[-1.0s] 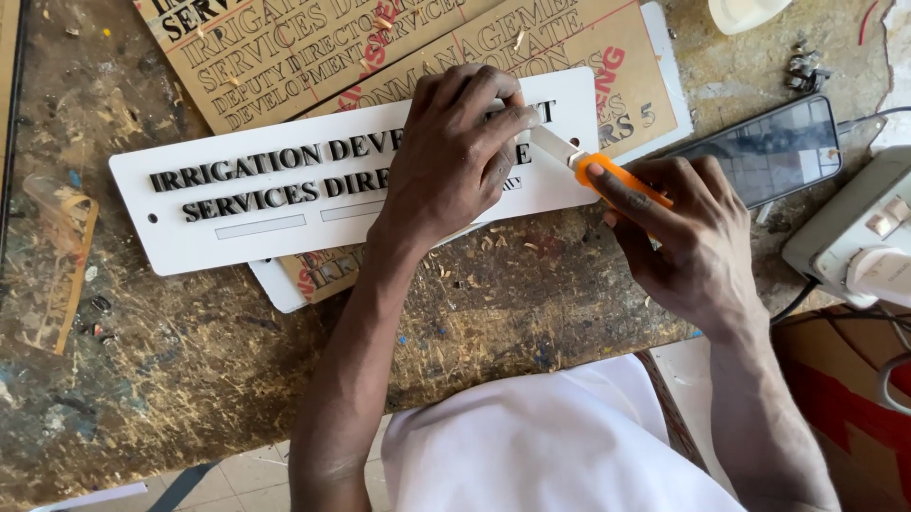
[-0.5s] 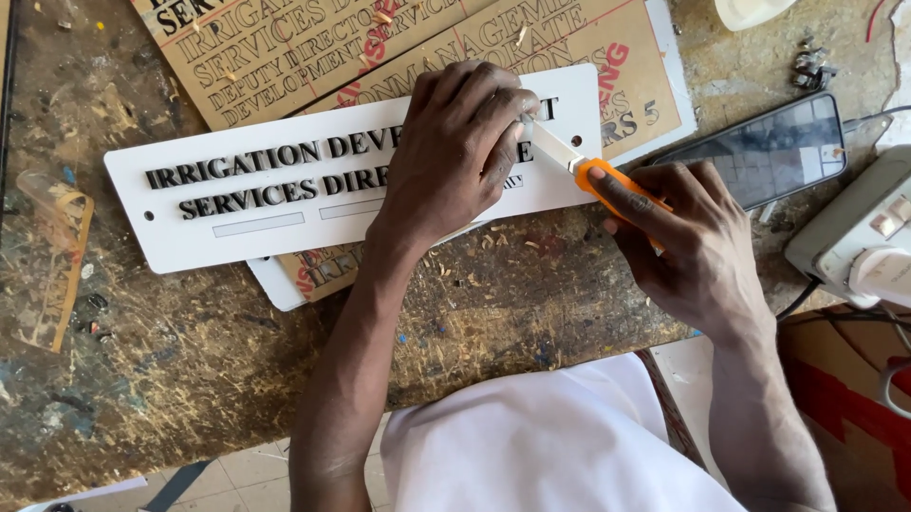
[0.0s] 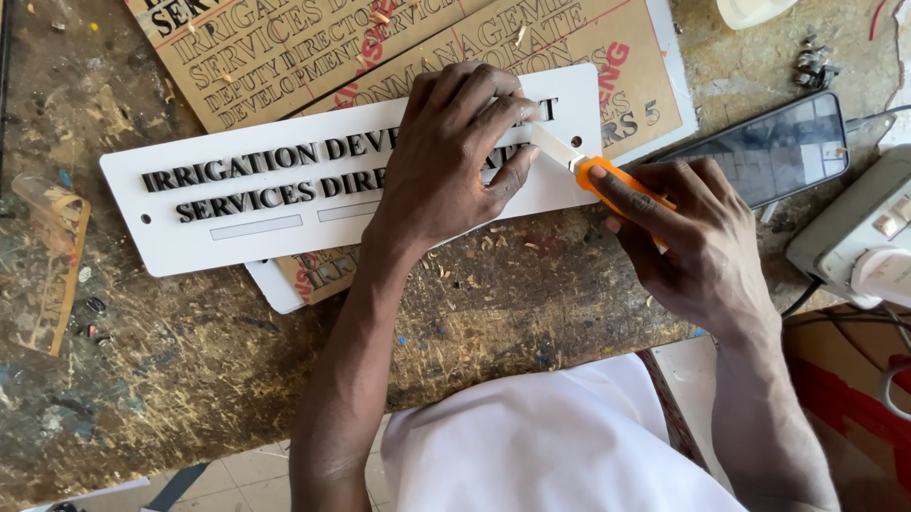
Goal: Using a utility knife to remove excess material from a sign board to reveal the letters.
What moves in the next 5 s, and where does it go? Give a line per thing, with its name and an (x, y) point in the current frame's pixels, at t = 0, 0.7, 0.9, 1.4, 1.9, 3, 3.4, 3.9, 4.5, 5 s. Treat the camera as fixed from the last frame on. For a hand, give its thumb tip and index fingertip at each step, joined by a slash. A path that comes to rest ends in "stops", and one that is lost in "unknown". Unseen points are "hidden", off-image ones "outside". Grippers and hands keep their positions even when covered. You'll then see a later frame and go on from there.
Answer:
right hand: (623, 213)/(597, 171) (620, 207)/(598, 166) (622, 207)/(598, 167) (621, 206)/(596, 167) (619, 206)/(597, 167) (633, 201)/(596, 157) (631, 205)/(600, 163) (645, 211)/(600, 168) (634, 205)/(599, 161) (626, 201)/(598, 163)

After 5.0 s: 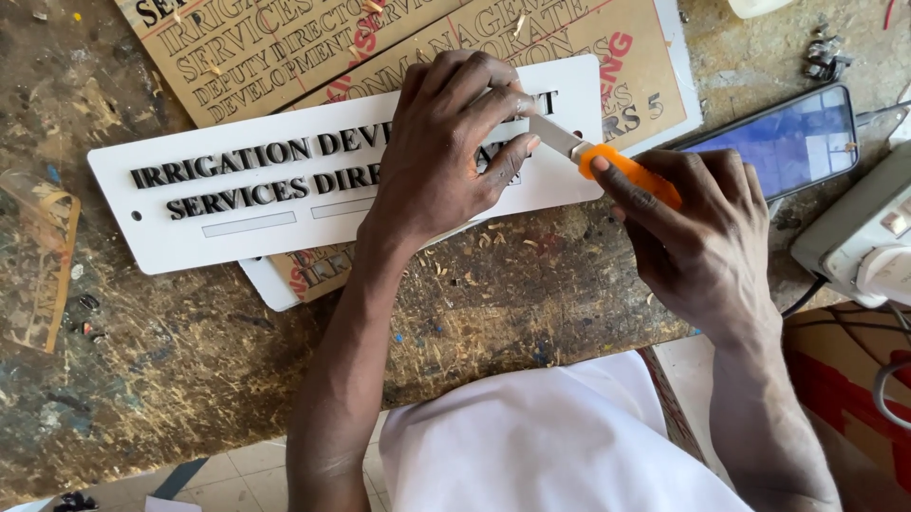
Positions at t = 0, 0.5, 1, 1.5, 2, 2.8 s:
orange-handled utility knife: (602, 162) (598, 165) (601, 171) (610, 178) (624, 179) (621, 157)
left hand: (536, 138)/(526, 113) (527, 138)/(520, 116) (524, 148)/(514, 114) (502, 108)/(495, 88) (503, 98)/(512, 94) (474, 12)/(479, 3)
right hand: (629, 199)/(601, 159) (630, 199)/(596, 167) (620, 206)/(600, 172) (625, 213)/(609, 177) (634, 217)/(623, 176) (650, 200)/(625, 155)

